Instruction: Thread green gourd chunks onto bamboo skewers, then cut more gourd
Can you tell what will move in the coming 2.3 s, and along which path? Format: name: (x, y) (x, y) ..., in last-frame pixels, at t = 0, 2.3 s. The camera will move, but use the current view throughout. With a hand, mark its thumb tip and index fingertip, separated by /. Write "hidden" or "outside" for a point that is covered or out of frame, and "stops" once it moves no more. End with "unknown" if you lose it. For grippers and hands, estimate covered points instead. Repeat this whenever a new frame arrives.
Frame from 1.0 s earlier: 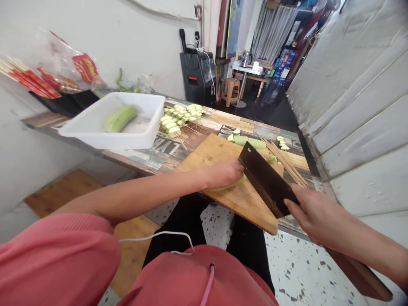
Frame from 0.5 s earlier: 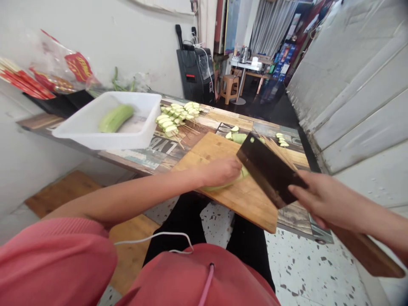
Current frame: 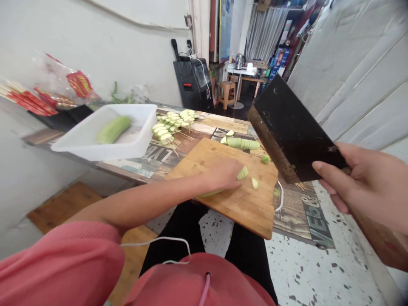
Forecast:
dark cleaver with wooden handle: (295, 132) (283, 164)
green gourd half: (210, 193) (224, 180)
row of green gourd slices: (242, 173) (238, 144)
left hand: (243, 180)/(239, 171) (229, 188)/(232, 171)
right hand: (314, 165)/(334, 173) (303, 189)/(310, 195)

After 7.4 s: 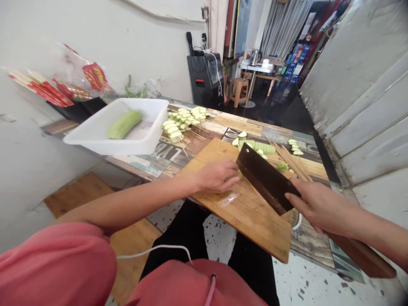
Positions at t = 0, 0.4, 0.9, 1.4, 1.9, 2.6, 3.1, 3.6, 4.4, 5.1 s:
dark cleaver with wooden handle: (266, 178) (264, 176) (262, 179) (262, 177) (261, 180) (257, 181) (254, 186) (254, 183) (253, 180) (247, 189)
green gourd half: hidden (235, 176) (235, 178) (236, 175) (234, 177) (232, 178) (231, 182) (230, 179) (226, 182) (223, 185)
right hand: (287, 194)/(293, 201) (288, 198)/(291, 202) (283, 200)/(288, 206) (287, 196)/(289, 200) (285, 199)/(289, 205) (283, 200)/(288, 207) (277, 206)/(279, 213) (279, 203)/(282, 211) (278, 202)/(284, 210) (271, 209)/(274, 216)

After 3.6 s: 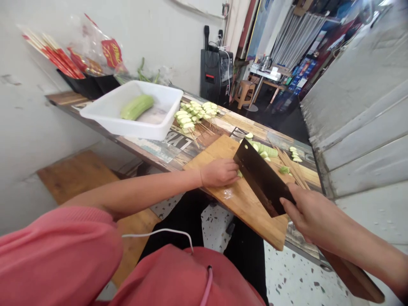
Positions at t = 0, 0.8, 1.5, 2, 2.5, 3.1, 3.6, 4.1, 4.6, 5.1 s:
dark cleaver with wooden handle: (263, 178) (262, 176) (255, 184) (261, 179) (263, 177) (261, 183) (263, 180) (262, 179) (261, 182) (258, 183)
green gourd half: (238, 173) (235, 175) (231, 178) (234, 177) (235, 177) (236, 179) stops
left hand: (241, 179)/(235, 178) (232, 180)/(232, 180) (232, 179)/(231, 181) (230, 183)/(236, 179) (232, 181)/(235, 181) (232, 180)/(235, 181) (231, 180)/(232, 184) (230, 182)/(228, 184) (229, 180)/(227, 184) unknown
right hand: (284, 197)/(286, 204) (283, 196)/(287, 203) (275, 202)/(277, 208) (281, 196)/(286, 202) (285, 197)/(290, 203) (282, 199)/(283, 203) (284, 200)/(289, 207) (283, 200)/(288, 206) (282, 202)/(289, 209) (279, 202)/(281, 207)

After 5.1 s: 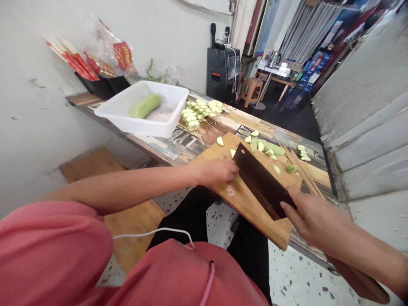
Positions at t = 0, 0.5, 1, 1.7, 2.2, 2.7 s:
dark cleaver with wooden handle: (262, 181) (262, 183) (264, 185) (322, 150) (321, 150) (307, 158)
green gourd half: (236, 178) (235, 177) (233, 177) (257, 154) (253, 141) (252, 143)
right hand: (283, 202)/(285, 206) (285, 204)/(291, 212) (287, 203)/(292, 209) (341, 180)/(344, 190) (338, 176)/(343, 183) (324, 180)/(327, 185)

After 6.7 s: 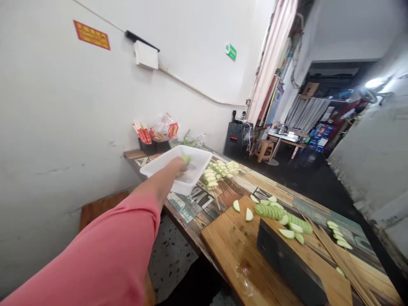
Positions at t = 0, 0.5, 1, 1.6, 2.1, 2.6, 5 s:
dark cleaver with wooden handle: hidden (292, 258) outside outside outside outside hidden
whole green gourd: hidden (212, 162) (292, 277) (308, 283) (305, 282) (300, 279) (304, 270)

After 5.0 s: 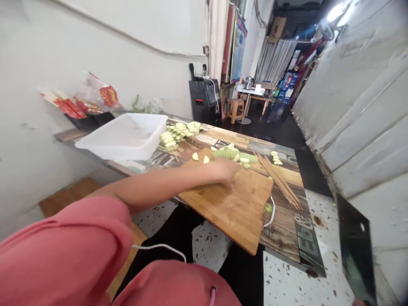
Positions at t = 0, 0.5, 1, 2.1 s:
dark cleaver with wooden handle: hidden hidden (296, 213) (260, 198)
whole green gourd: (233, 177) (260, 208) (213, 180) (226, 188)
left hand: (234, 188)/(236, 169) (265, 219)/(283, 213) (206, 181)/(195, 165) (222, 198)/(231, 179)

